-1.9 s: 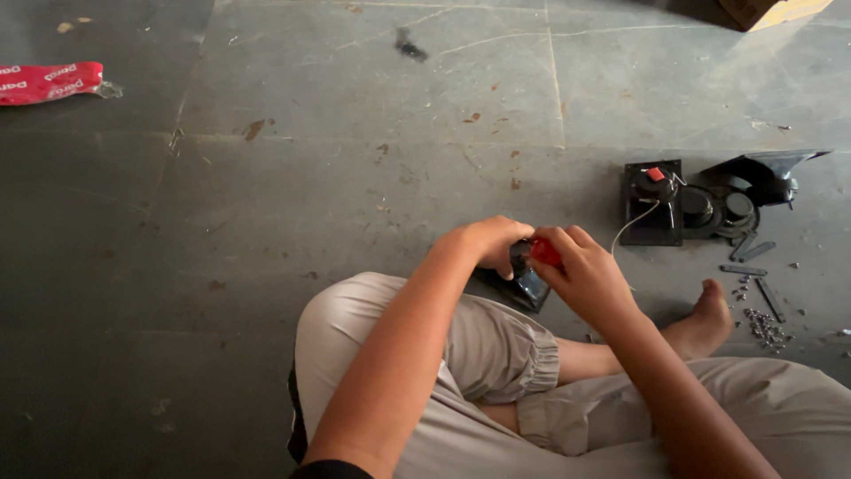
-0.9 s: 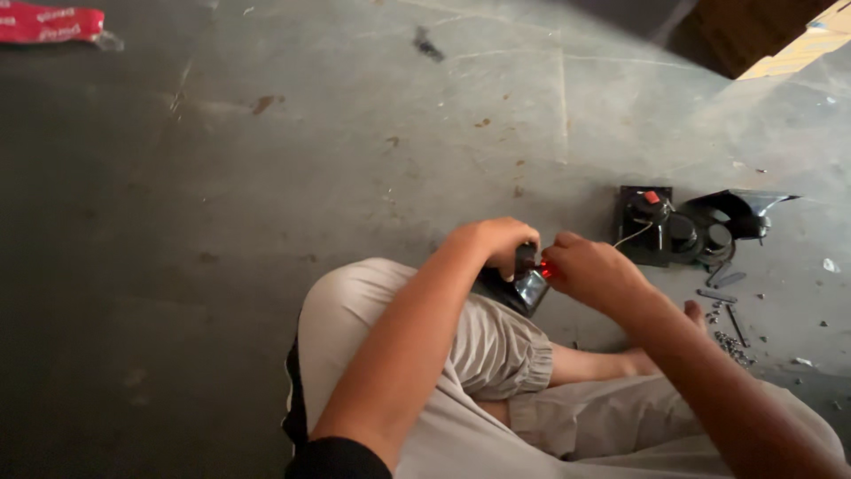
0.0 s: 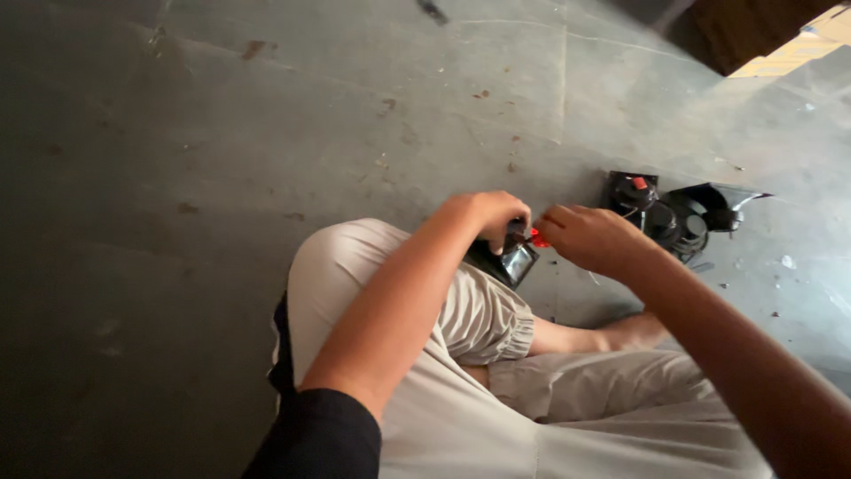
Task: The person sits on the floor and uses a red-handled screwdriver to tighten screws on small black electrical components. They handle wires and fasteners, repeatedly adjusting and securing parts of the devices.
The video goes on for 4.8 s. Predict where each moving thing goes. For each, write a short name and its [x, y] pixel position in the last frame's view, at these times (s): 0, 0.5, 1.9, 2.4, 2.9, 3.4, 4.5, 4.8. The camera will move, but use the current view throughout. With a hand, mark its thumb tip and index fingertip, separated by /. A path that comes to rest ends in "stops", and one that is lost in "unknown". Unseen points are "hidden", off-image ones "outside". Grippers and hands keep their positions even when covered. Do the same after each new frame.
red-handled screwdriver: [539, 238] [532, 247] [524, 244] [526, 243] [524, 247] [527, 241] [529, 249] [529, 258]
black horn tweeter: [512, 257] [508, 260] [497, 262] [499, 258] [501, 261] [499, 262] [494, 260] [489, 257]
left hand: [491, 253]/[523, 228] [486, 256]/[519, 231] [477, 258]/[510, 230] [480, 255]/[512, 226] [483, 259]/[518, 232] [481, 258]/[514, 232] [474, 260]/[507, 232] [477, 256]/[503, 227]
right hand: [560, 244]/[547, 230] [556, 253]/[534, 232] [521, 252]/[539, 246] [533, 249]/[526, 223] [536, 249]/[520, 239] [524, 250]/[537, 243] [519, 234]/[533, 257] [523, 261]/[529, 259]

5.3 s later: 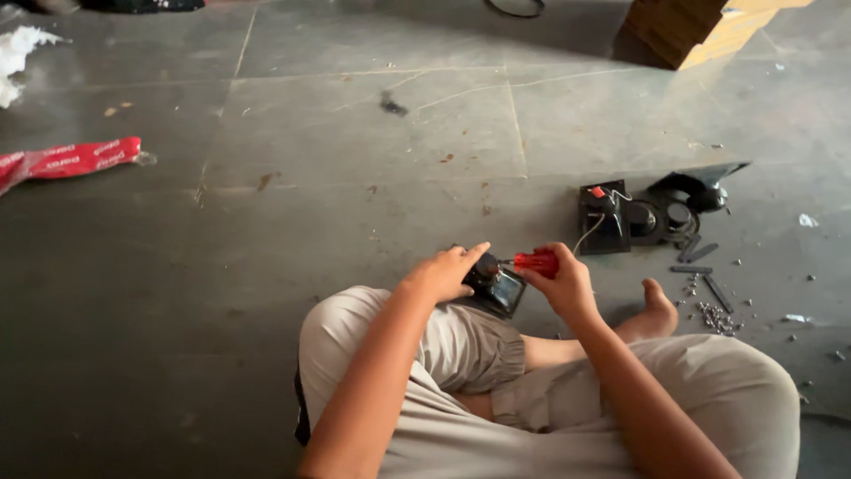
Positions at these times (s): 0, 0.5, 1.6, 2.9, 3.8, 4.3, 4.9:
red-handled screwdriver: [531, 262] [522, 265] [517, 266] [515, 265] [510, 266] [511, 270] [534, 261]
left hand: [469, 295]/[485, 244] [471, 290]/[478, 253] [475, 289]/[480, 250] [476, 287]/[481, 247] [479, 293]/[484, 253] [484, 293]/[487, 251] [486, 287]/[477, 266]
right hand: [522, 271]/[539, 251] [512, 276]/[542, 240] [511, 276]/[516, 245] [509, 274]/[515, 247] [514, 279]/[512, 241] [511, 281]/[515, 256] [515, 264]/[548, 254]

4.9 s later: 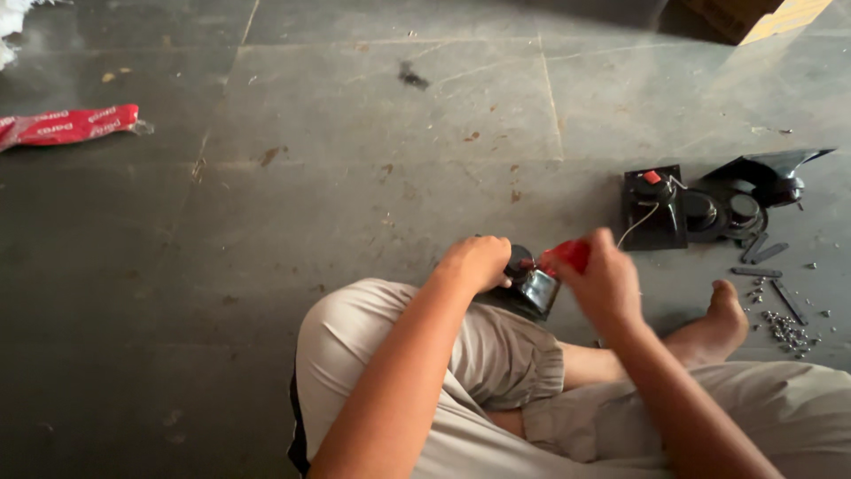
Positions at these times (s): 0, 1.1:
red-handled screwdriver: [564, 257] [553, 241]
right hand: [543, 259]/[581, 250] [540, 236]/[562, 244]

